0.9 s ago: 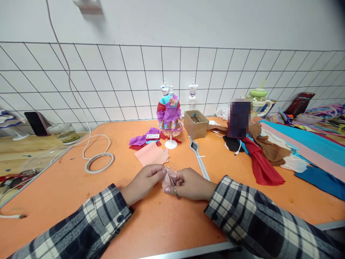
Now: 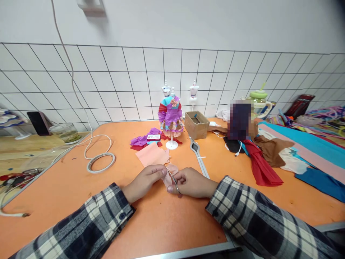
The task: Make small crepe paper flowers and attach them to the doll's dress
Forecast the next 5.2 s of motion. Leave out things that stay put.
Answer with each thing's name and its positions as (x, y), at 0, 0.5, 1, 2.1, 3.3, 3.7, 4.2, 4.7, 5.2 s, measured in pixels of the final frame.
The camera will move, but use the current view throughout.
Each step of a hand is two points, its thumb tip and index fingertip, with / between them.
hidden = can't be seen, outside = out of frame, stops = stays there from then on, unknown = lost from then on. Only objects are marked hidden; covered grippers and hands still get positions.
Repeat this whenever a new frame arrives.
small metal scissors: (175, 182) (174, 182) (175, 182) (183, 172) (177, 172) (177, 172) (175, 167) (182, 161) (174, 159)
small pink crepe paper piece: (170, 176) (169, 176) (168, 176) (166, 196) (163, 192) (163, 192) (161, 182) (160, 165) (164, 157)
left hand: (169, 171)/(170, 183) (168, 171)/(168, 181) (168, 169)/(168, 183) (169, 187)/(174, 190) (166, 184)/(170, 189) (164, 183)/(169, 188) (163, 176)/(169, 177) (157, 162)/(160, 168) (162, 169)/(162, 155)
right hand: (167, 192)/(177, 194) (166, 194)/(175, 194) (169, 196)/(172, 186) (179, 183)/(175, 171) (226, 127)/(247, 122) (191, 152)/(189, 148) (182, 175)/(178, 170) (192, 166)/(181, 162) (175, 163)/(172, 162)

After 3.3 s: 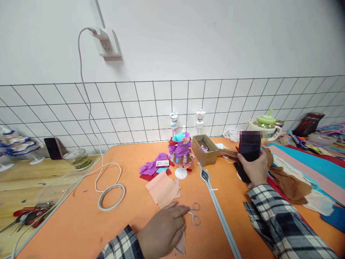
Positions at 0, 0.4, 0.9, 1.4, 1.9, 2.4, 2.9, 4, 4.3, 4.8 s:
small metal scissors: (193, 213) (193, 213) (190, 205) (196, 196) (188, 196) hidden hidden (194, 197) (196, 202) (204, 197)
small pink crepe paper piece: (181, 242) (181, 242) (177, 226) (175, 205) (178, 195) (174, 191) (182, 199) (179, 208) (179, 208) (182, 206)
left hand: (182, 228)/(186, 233) (180, 227)/(185, 232) (178, 216)/(184, 216) (171, 200)/(174, 205) (177, 208)/(175, 190) (163, 190)/(163, 189) (166, 198)/(169, 190) (178, 223)/(183, 212) (178, 222)/(183, 211) (180, 225)/(183, 218)
right hand: (238, 155)/(260, 149) (205, 188)/(202, 182) (197, 213)/(192, 207) (206, 201)/(194, 196) (189, 198)/(186, 198) (178, 190)/(175, 187) (188, 206)/(183, 202) (202, 198)/(202, 199) (204, 205)/(195, 197) (210, 203)/(206, 196)

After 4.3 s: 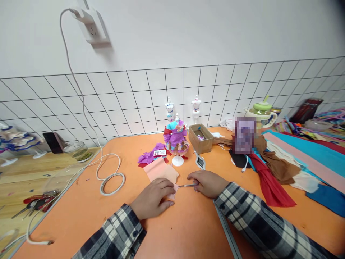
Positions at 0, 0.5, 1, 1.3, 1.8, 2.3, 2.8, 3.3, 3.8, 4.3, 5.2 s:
small metal scissors: (190, 186) (198, 181) (189, 172) stops
small pink crepe paper piece: (174, 191) (177, 189) (181, 182) stops
short strip of white double-sided tape: (208, 174) (208, 174) (208, 174) (208, 174) (206, 177) (184, 190) (183, 195) (183, 191) stops
left hand: (173, 203)/(178, 194) (174, 205)/(177, 199) (173, 201)/(189, 196) (178, 198)/(187, 194) (186, 196)/(191, 198) (183, 194)/(186, 195) (182, 197)/(182, 202) (181, 194)/(185, 194) (184, 195)/(186, 196) (181, 196)/(186, 198) (185, 197)/(187, 196)
right hand: (198, 188)/(190, 182) (203, 186)/(200, 181) (216, 170)/(213, 169) (214, 173)/(213, 173) (201, 176)/(199, 176) (189, 192)/(185, 193) (186, 194)/(185, 197) (187, 192)/(183, 193) (188, 192)/(184, 193) (189, 194)/(184, 195) (186, 194)/(186, 195)

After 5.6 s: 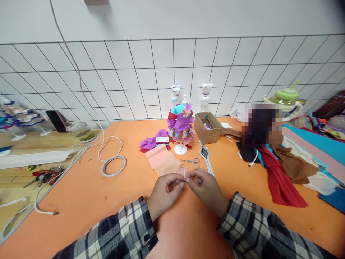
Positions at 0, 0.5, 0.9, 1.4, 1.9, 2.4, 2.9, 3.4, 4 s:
short strip of white double-sided tape: (185, 176) (185, 177) (185, 177) (184, 179) (185, 185) (185, 182) (187, 182) (179, 174) (184, 177)
left hand: (185, 184)/(187, 184) (186, 185)/(187, 187) (186, 183)/(188, 185) (184, 187)/(185, 190) (181, 190)/(185, 186) (192, 190)/(192, 179) (187, 181)/(188, 184) (177, 174)/(185, 172) (181, 175)/(181, 180)

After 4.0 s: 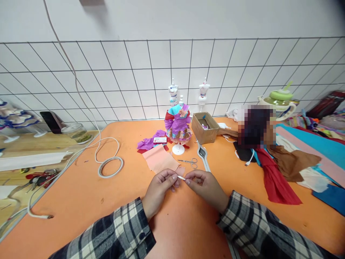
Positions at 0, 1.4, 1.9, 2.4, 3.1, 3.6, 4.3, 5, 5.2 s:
left hand: (178, 175)/(178, 180) (183, 187)/(183, 190) (182, 184)/(178, 189) (181, 186)/(178, 191) (180, 192)/(182, 193) (182, 191)/(183, 193) (182, 191)/(183, 193) (175, 179)/(173, 182) (176, 180)/(175, 184)
right hand: (186, 181)/(185, 182) (189, 186)/(188, 187) (191, 179)/(191, 179) (209, 154)/(207, 155) (211, 126)/(210, 126) (207, 131)/(208, 132) (213, 127)/(214, 126) (183, 180)/(177, 172) (178, 183)/(175, 175)

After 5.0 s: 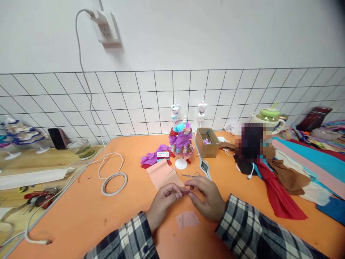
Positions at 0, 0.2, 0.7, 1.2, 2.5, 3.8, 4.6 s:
short strip of white double-sided tape: hidden hidden hidden (187, 195) (210, 180) hidden hidden
left hand: (181, 194)/(180, 198) (183, 195)/(182, 199) (185, 194)/(185, 199) (184, 197)/(185, 201) (211, 202)/(207, 197) (211, 205)/(206, 198) (210, 204)/(205, 197)
right hand: (190, 195)/(184, 187) (185, 198)/(181, 190) (184, 198)/(181, 188) (189, 196)/(187, 194) (213, 178)/(211, 181) (225, 177)/(217, 178) (219, 178)/(212, 179)

